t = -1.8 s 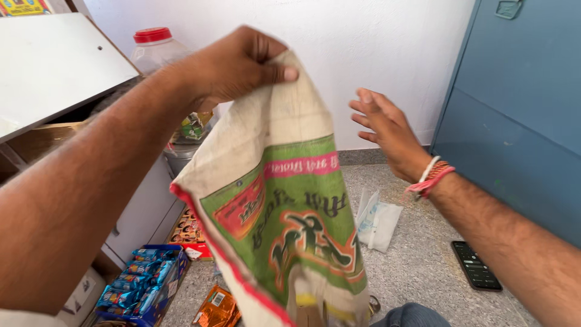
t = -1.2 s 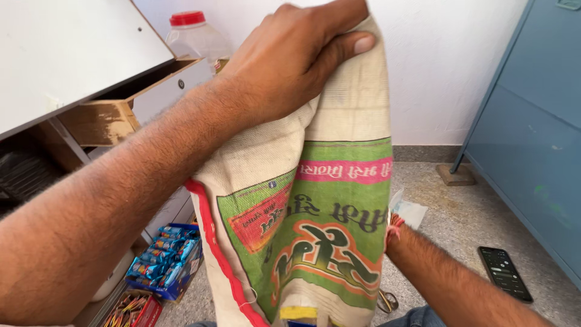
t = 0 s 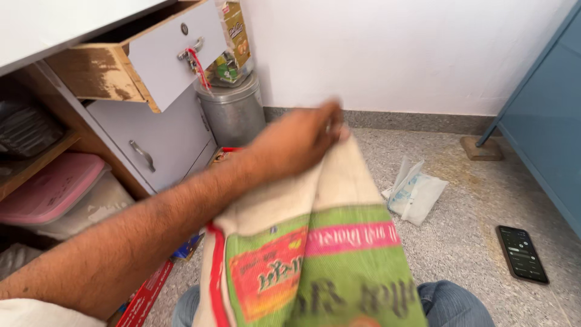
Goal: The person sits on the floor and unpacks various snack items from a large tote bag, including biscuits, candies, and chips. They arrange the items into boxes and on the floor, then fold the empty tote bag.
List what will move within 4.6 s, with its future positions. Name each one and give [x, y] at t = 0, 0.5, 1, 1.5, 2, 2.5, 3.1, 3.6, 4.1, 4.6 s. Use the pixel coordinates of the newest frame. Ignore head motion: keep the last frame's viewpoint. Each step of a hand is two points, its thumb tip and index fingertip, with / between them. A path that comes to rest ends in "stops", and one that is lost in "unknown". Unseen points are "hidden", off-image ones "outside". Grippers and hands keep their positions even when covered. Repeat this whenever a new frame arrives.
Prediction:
cream and green printed tote bag: [309, 254] [354, 273] [334, 242] [321, 224] [322, 208] [328, 178] [339, 208] [551, 313] outside outside
left hand: [339, 134]/[331, 124] [346, 273]/[353, 233] [327, 223]/[326, 185] [312, 196]/[320, 179] [293, 222]/[286, 171] [280, 191]/[263, 176] [298, 177]/[327, 192] [447, 218]/[478, 260] outside outside
right hand: [367, 189]/[354, 194] [371, 193]/[360, 197] [383, 188]/[365, 193] [357, 188]/[351, 169] [357, 150]/[355, 153] [367, 127]/[370, 121] [356, 215]/[386, 168] outside/[539, 289] outside outside

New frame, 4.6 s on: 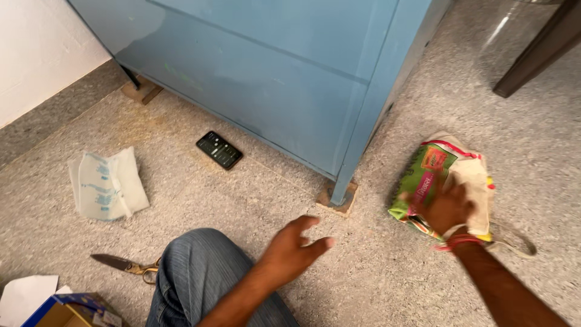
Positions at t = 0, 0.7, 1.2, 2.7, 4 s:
cream and green printed tote bag: [442, 186] [392, 198] hidden hidden hidden
white handwritten paper slip: [25, 298] [25, 298] [25, 298] outside outside
left hand: [332, 241]/[317, 219] [120, 293]/[135, 277] outside outside outside
right hand: [404, 200]/[438, 171] [301, 213]/[306, 199] [17, 301]/[24, 287] outside outside

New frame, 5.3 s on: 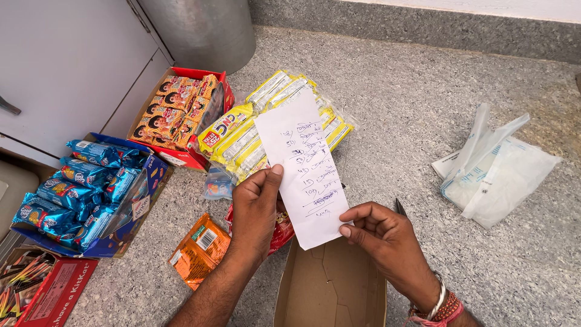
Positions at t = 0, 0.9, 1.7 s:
white handwritten paper slip: [304, 170] [301, 172] [258, 147]
left hand: [276, 169]/[294, 182] [274, 168]/[291, 181] [231, 148]/[249, 158]

